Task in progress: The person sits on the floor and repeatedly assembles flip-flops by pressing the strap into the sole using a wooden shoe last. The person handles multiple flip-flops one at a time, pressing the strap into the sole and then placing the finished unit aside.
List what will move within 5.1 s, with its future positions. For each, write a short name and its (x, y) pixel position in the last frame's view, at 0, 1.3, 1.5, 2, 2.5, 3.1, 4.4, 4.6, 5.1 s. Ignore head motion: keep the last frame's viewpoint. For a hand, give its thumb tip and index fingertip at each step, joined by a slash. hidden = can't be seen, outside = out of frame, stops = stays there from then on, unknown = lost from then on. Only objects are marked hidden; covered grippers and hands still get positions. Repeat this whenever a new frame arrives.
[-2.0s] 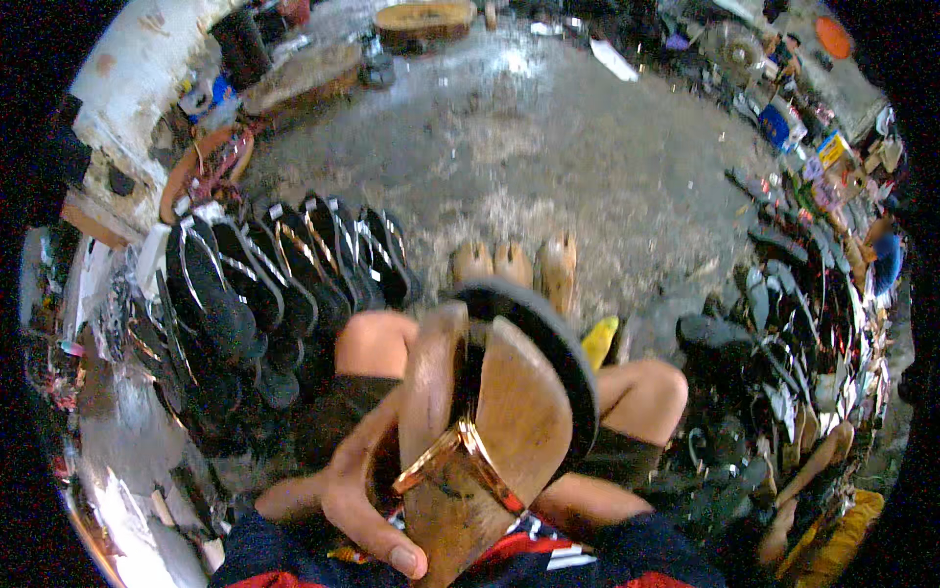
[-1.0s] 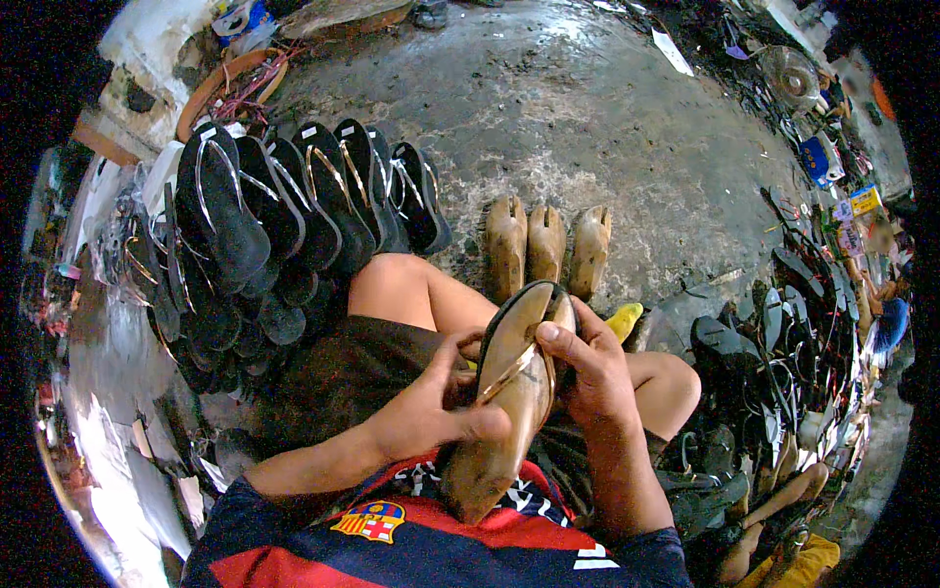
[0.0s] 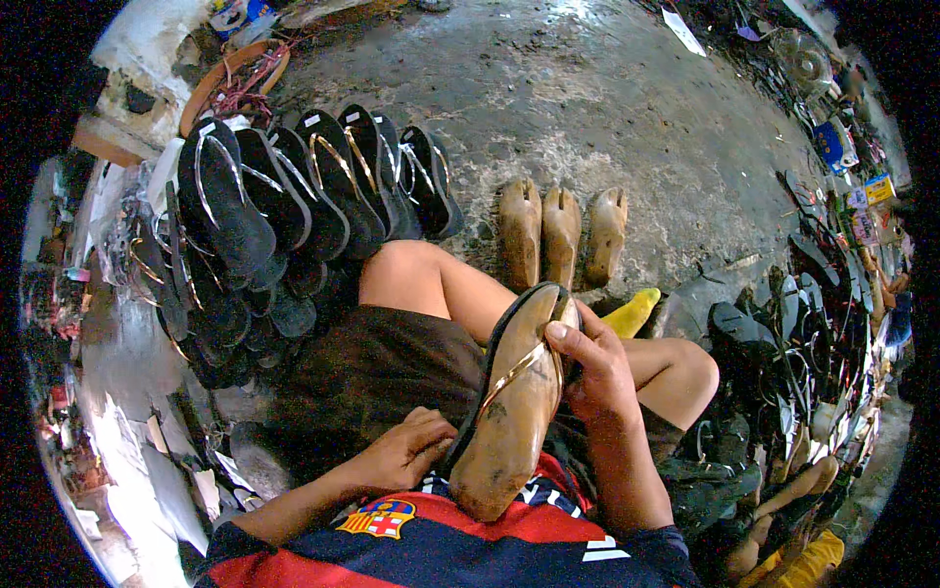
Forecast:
black flip-flop with gold strap: (488, 382) (560, 260) (516, 277) (422, 194) (484, 290) (321, 227) hidden hidden (160, 260)
black flip-flop with gold strap: hidden hidden hidden hidden hidden hidden (673, 264) (626, 269) (526, 317)
wooden shoe last: (513, 404) (587, 273) (532, 268) (510, 300) (562, 244) (606, 233) stops
left hand: (447, 451)/(451, 441) (524, 340)/(541, 311) (487, 327)/(487, 277) (418, 224)/(423, 211) (461, 332)/(465, 300) (307, 317)/(288, 269) (493, 188)/(486, 170) (584, 191)/(569, 175) (536, 264)/(534, 258)
right hand: (558, 327)/(544, 300) (593, 313)/(563, 276) (561, 307)/(574, 264) (548, 311)/(558, 285) (590, 221)/(568, 213) (636, 209)/(616, 197) (697, 277)/(687, 285) (657, 299)/(641, 285) (559, 300)/(547, 296)

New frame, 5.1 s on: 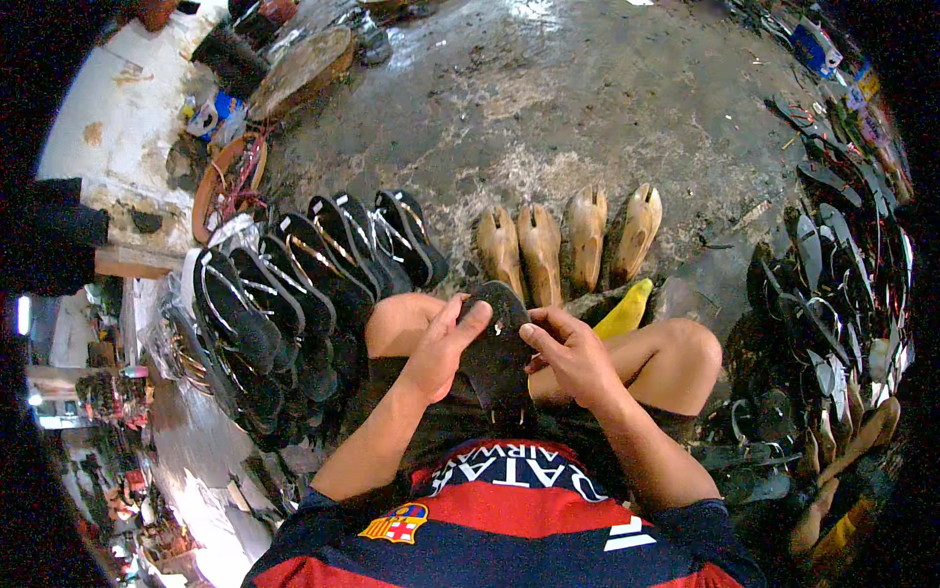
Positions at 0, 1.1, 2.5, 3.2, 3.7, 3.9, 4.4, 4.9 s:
black flip-flop with gold strap: (495, 353) (494, 378) (428, 373) (416, 365) (435, 310) (431, 309) (451, 301) (455, 308)
wooden shoe last: (586, 237) (586, 237) (548, 371) (500, 421) (475, 352) (483, 347) (475, 321) (467, 330)
left hand: (487, 306)/(493, 296) (488, 367)/(483, 334) (396, 328)/(387, 305) (398, 347)/(387, 312) (393, 290)/(389, 256) (390, 288)/(386, 260) (393, 276)/(405, 243) (420, 295)/(399, 251)
right hand: (525, 329)/(519, 326) (508, 361)/(511, 335) (580, 402)/(581, 383) (523, 426)/(535, 414) (504, 409)/(515, 370) (508, 406)/(520, 367) (502, 387)/(518, 347) (495, 416)/(503, 348)

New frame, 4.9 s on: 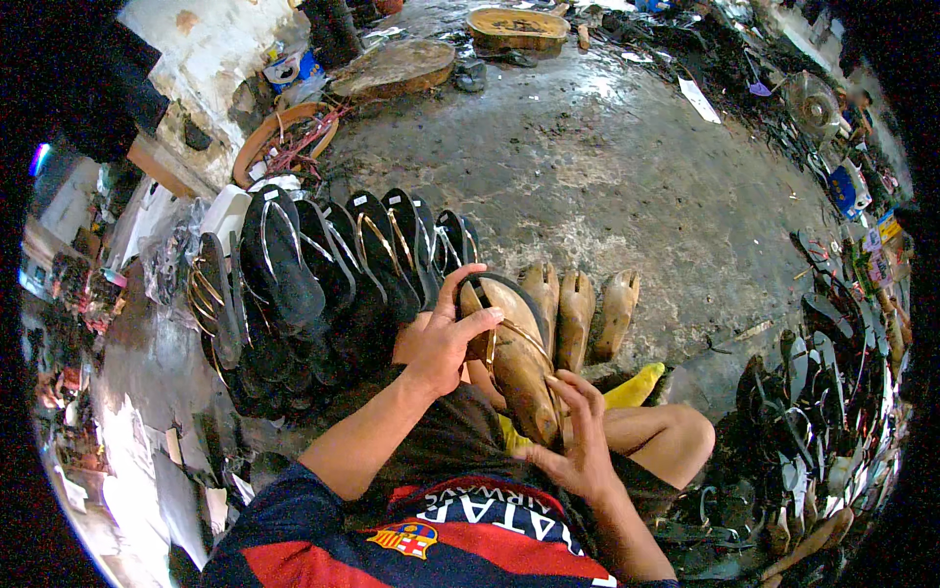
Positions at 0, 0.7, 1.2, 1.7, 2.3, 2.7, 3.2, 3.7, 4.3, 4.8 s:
black flip-flop with gold strap: (521, 335) (531, 335) (544, 336) (509, 396) (498, 405) (546, 375) (579, 379) (553, 385) (542, 378) (605, 363)
wooden shoe last: (514, 360) (517, 358) (530, 352) (475, 414) (472, 425) (492, 384) (535, 402) (542, 396) (544, 396) (640, 382)
left hand: (497, 312)/(484, 267) (494, 305)/(494, 281) (526, 351)/(529, 328) (448, 392)/(483, 382) (449, 422)/(458, 381) (453, 462)/(507, 356) (537, 419)/(517, 337) (485, 421)/(501, 422) (486, 440)/(502, 413) (573, 458)/(606, 439)
right hand: (520, 444)/(554, 382) (515, 441)/(560, 380) (523, 434)/(571, 373) (522, 438)/(507, 441) (521, 484)/(514, 476) (498, 446)/(478, 427) (575, 377)/(570, 332) (554, 380)/(547, 364) (561, 386)/(545, 370) (629, 348)/(637, 301)

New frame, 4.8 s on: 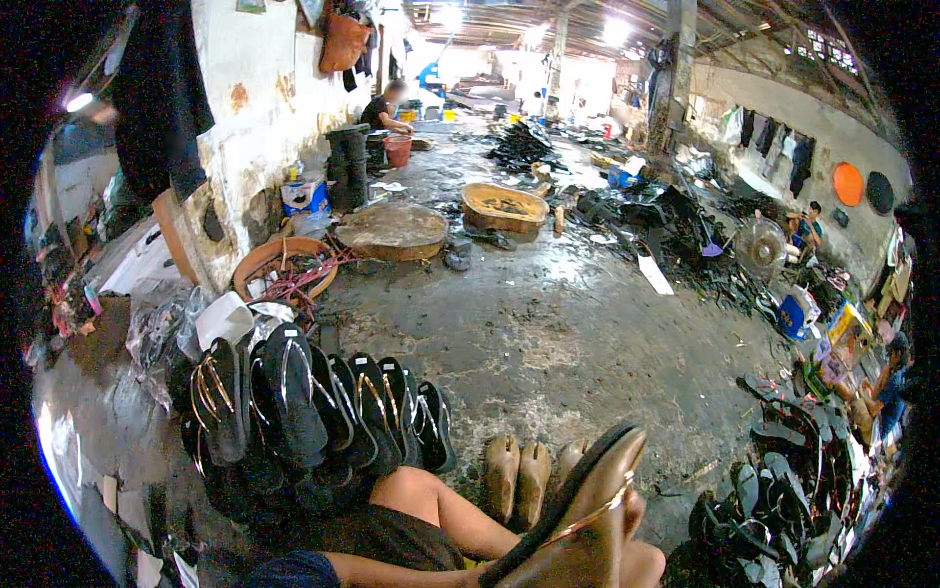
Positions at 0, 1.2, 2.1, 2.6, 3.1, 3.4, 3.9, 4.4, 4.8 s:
black flip-flop with gold strap: (561, 507) (445, 418) (458, 542) (257, 396) (259, 393) stops
black flip-flop with silver strap: hidden hidden hidden hidden (741, 537) (746, 531) (593, 487) (486, 545) (496, 545)
wooden shoe last: (590, 522) (516, 510) (570, 473) stops
left hand: (537, 577)/(564, 565) (465, 467)/(444, 448) (431, 570)/(438, 555) (264, 405)/(247, 386) (261, 389)/(232, 359) (424, 457)/(426, 441) (552, 464)/(550, 456) (478, 530)/(482, 517) (487, 538)/(491, 523)
right hand: (580, 495)/(587, 462) (524, 539)/(533, 530) (495, 512)/(510, 521) (595, 474)/(593, 455) (702, 529)/(695, 533) (723, 526)/(719, 527) (521, 534)/(512, 538) (502, 536)/(502, 530) (498, 534)/(503, 534)

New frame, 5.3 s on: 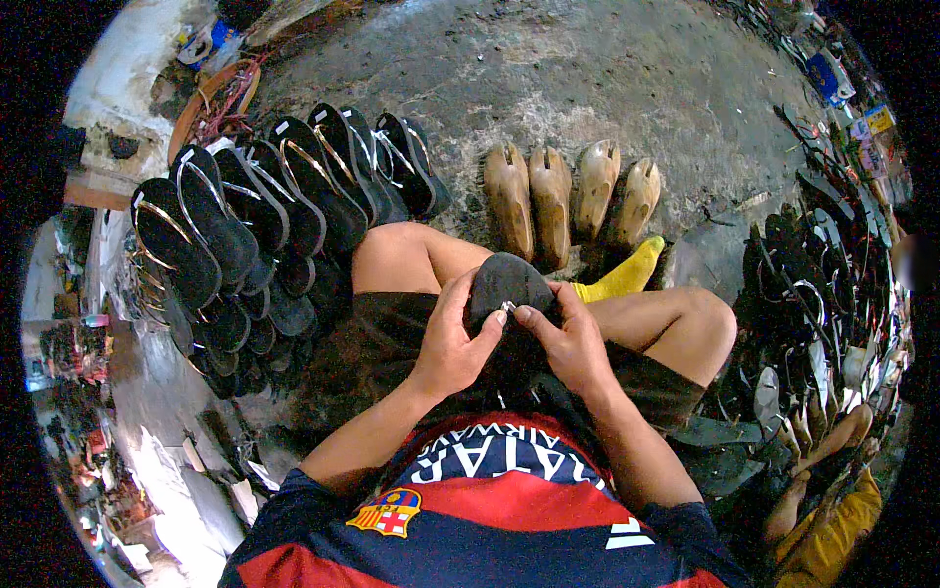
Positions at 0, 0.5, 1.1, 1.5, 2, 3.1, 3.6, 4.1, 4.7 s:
black flip-flop with silver strap: (510, 323) (453, 303) (395, 320) (399, 254) (461, 250) (463, 257) (464, 255) (466, 221) (474, 245)
wooden shoe last: (508, 201) (508, 201) (499, 201) (522, 318) (501, 293) (494, 278) (497, 275) (503, 239) (487, 251)
left hand: (500, 312)/(492, 275) (411, 243)/(430, 218) (376, 287)/(352, 243) (382, 227)/(350, 193) (411, 226)/(407, 182) (470, 227)/(446, 203) (438, 188)/(423, 185) (467, 206)/(462, 184) (482, 239)/(471, 213)
right hand: (517, 309)/(527, 290) (466, 302)/(464, 277) (530, 244)/(542, 198) (578, 384)/(570, 343) (544, 370)/(562, 301) (496, 321)/(529, 248) (519, 380)/(552, 288) (515, 349)/(564, 285) (514, 394)/(540, 279)

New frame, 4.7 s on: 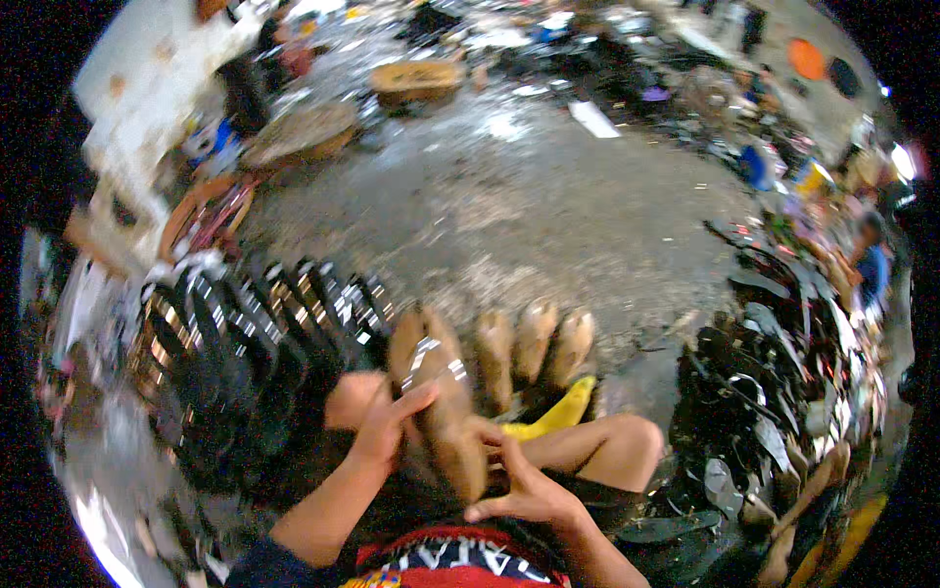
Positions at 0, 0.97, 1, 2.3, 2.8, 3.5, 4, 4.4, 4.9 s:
black flip-flop with silver strap: (426, 397) (347, 367) (369, 376) (379, 400) (390, 396) (450, 422) (427, 449) (428, 474) (450, 471)
wooden shoe last: (438, 400) (312, 374) (337, 382) (352, 402) (358, 400) (452, 436) (448, 479) (455, 493) (474, 489)
left hand: (433, 391)/(426, 369) (443, 415)/(440, 381) (458, 416)/(455, 381) (611, 452)/(609, 414) (593, 446)/(591, 403) (443, 459)/(448, 416) (395, 469)/(417, 483) (409, 525)/(413, 520) (431, 500)/(445, 503)
right hand: (463, 510)/(481, 421) (465, 482)/(451, 484) (472, 459)/(456, 458) (419, 501)/(412, 489) (438, 557)/(403, 531) (475, 374)/(458, 361) (474, 382)/(460, 373) (478, 385)/(460, 378) (510, 379)/(483, 371)

